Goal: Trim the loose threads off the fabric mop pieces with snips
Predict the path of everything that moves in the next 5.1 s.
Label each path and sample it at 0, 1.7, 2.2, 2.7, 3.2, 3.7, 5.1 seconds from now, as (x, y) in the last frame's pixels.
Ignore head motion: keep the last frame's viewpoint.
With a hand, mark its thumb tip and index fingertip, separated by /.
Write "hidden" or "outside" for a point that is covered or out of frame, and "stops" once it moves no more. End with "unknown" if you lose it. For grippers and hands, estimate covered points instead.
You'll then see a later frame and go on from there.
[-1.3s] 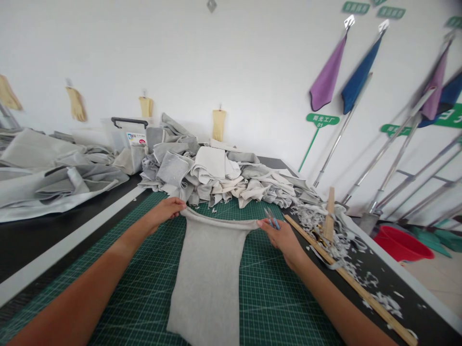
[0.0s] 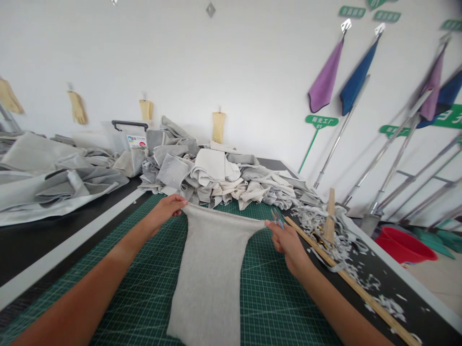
light grey fabric mop piece: (211, 272) (205, 260) (203, 223) (241, 208) (235, 198) (231, 239) hidden
blue-handled thread snips: (278, 218) (280, 192) (353, 160) (393, 155) (381, 163) (334, 177) (265, 221)
left hand: (188, 202)/(187, 204) (227, 214)/(220, 215) unknown
right hand: (267, 221)/(277, 233) (264, 194)/(263, 195) (322, 162)/(322, 164) (351, 163)/(357, 165) (349, 166)/(351, 173) (311, 181)/(312, 187) (256, 221)/(256, 227)

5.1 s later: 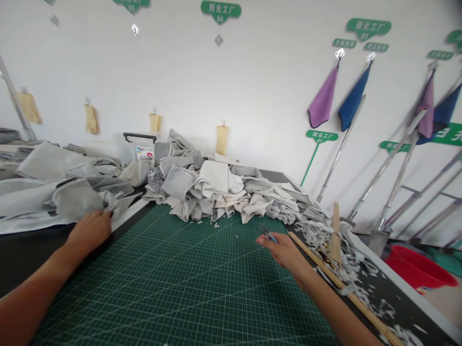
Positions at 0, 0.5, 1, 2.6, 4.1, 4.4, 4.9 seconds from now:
blue-handled thread snips: (269, 235) (280, 215) (288, 202) (340, 129) (255, 241) (254, 250) (262, 236)
light grey fabric mop piece: hidden hidden (280, 199) (303, 186) (222, 285) stops

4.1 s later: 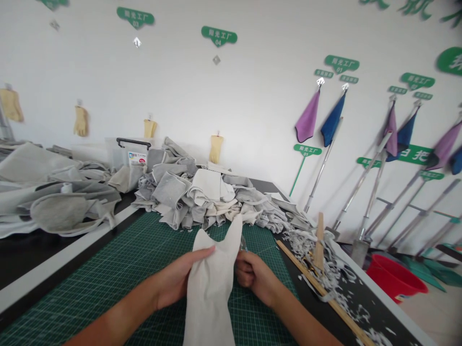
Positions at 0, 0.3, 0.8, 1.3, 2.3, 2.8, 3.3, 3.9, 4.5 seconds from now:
blue-handled thread snips: (243, 249) (243, 257) (250, 244) (249, 245) (259, 243) (263, 242) (254, 246) (259, 252) (265, 248)
light grey fabric mop piece: (211, 293) (213, 297) (211, 298) (213, 299) (218, 302) (213, 299) (212, 298) (211, 297) (218, 299)
left hand: (214, 247)/(225, 259) (214, 246)/(223, 257) (203, 240)/(207, 248) (196, 234)/(200, 240) (196, 251)/(193, 254) unknown
right hand: (237, 256)/(248, 266) (239, 260)/(250, 272) (243, 242)/(237, 248) (243, 244)/(233, 245) (252, 240)/(263, 253) (252, 244)/(257, 251) (247, 251)/(251, 253) (251, 249)/(265, 260) (256, 240)/(269, 252)

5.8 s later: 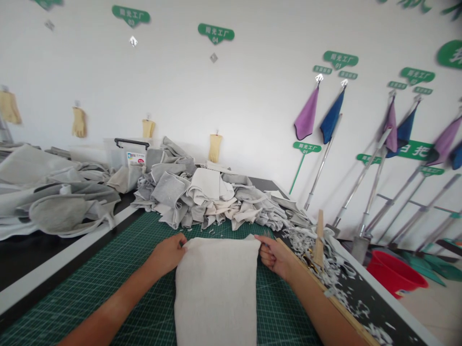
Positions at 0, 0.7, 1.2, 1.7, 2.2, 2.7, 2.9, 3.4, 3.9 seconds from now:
blue-handled thread snips: hidden hidden (267, 242) (268, 232) (268, 233) (266, 232) (270, 234) (271, 234) hidden
light grey fabric mop piece: (217, 297) (217, 294) (218, 293) (215, 293) (216, 296) (216, 292) (216, 293) (220, 286) (217, 296)
left hand: (185, 247)/(186, 247) (186, 245)/(187, 247) (187, 245)/(187, 246) (186, 242)/(187, 241) (190, 238)/(192, 236) (192, 232)/(194, 236) (192, 231)/(192, 234) (194, 229)/(194, 232) (195, 232)/(197, 235)
right hand: (256, 237)/(270, 248) (256, 238)/(267, 245) (259, 233)/(272, 247) (256, 233)/(265, 240) (256, 233)/(264, 239) (255, 233)/(264, 240) (257, 234)/(269, 245) (261, 235)/(273, 246) unknown

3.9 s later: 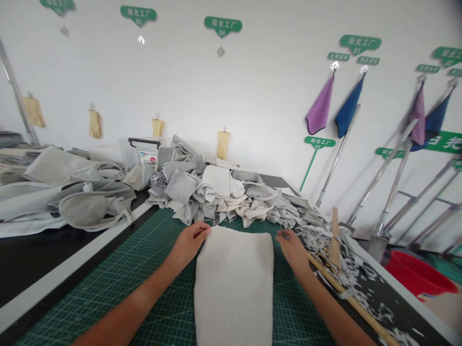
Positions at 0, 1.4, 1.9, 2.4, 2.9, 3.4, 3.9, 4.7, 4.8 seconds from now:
blue-handled thread snips: hidden hidden (231, 233) (226, 236) (225, 239) (225, 241) stops
light grey fabric mop piece: (234, 292) (233, 302) (233, 302) (233, 303) stops
left hand: (209, 230)/(211, 232) (220, 239)/(222, 238) (221, 239)/(223, 242) (220, 238)/(221, 240) stops

